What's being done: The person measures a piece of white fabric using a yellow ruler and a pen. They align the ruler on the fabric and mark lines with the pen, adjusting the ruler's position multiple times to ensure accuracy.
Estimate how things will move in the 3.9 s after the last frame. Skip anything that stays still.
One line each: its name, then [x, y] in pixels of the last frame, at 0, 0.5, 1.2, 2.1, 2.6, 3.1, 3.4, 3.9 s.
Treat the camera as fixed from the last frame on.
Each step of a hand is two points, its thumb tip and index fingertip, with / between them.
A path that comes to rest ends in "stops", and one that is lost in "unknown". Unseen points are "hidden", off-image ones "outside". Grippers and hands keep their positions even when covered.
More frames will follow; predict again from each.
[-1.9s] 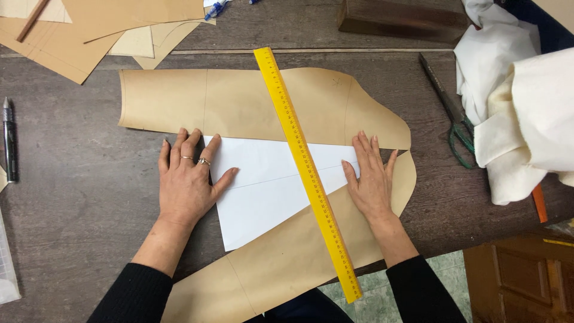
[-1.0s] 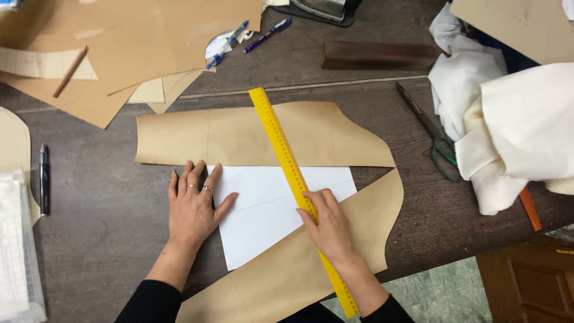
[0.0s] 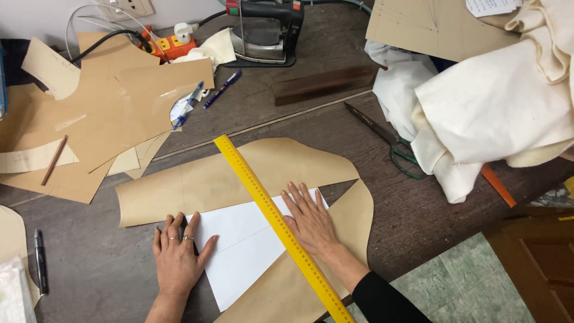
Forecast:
left hand: [215, 239]/[196, 216] [214, 239]/[195, 216] [213, 239]/[194, 215] [211, 240]/[182, 212] [212, 241]/[183, 219] [213, 240]/[194, 213] stops
right hand: [284, 217]/[283, 191] [286, 215]/[283, 191] [286, 215]/[284, 191] [285, 215]/[283, 194] [285, 215]/[282, 193] [288, 216]/[284, 193] [280, 223]/[279, 197] [231, 309]/[221, 279]

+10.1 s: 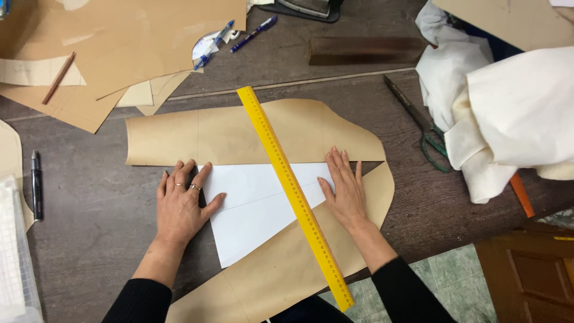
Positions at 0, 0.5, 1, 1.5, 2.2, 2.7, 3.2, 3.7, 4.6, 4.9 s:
yellow ruler: [295, 198] [295, 198] [295, 195] [301, 190] [346, 187] [317, 196] stops
left hand: [223, 196]/[210, 165] [223, 194]/[209, 165] [223, 194]/[211, 165] [222, 195]/[211, 166] [217, 194]/[208, 167] [217, 191]/[209, 169] [220, 191]/[211, 168] [220, 189]/[210, 167] [257, 227]/[243, 212] [256, 220]/[243, 208]
right hand: [320, 180]/[327, 156] [293, 221]/[301, 199] [300, 221]/[303, 201] [313, 216]/[311, 199] [362, 192]/[353, 176] [346, 200]/[341, 181] [326, 176]/[318, 161] [325, 191]/[316, 167] stops

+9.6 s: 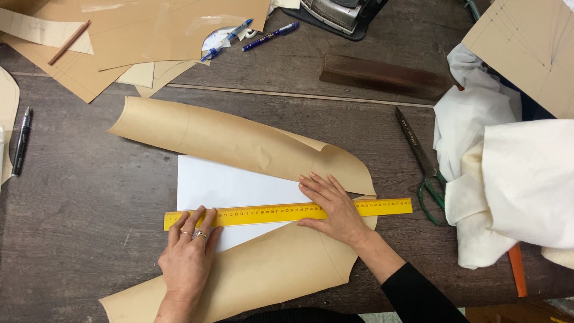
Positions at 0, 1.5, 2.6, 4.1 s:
left hand: [215, 224]/[211, 209] [215, 223]/[211, 208] [222, 226]/[217, 207] [267, 190]/[276, 180]
right hand: [298, 224]/[299, 185] [298, 225]/[298, 184] [310, 199]/[298, 187] [304, 215]/[307, 197]

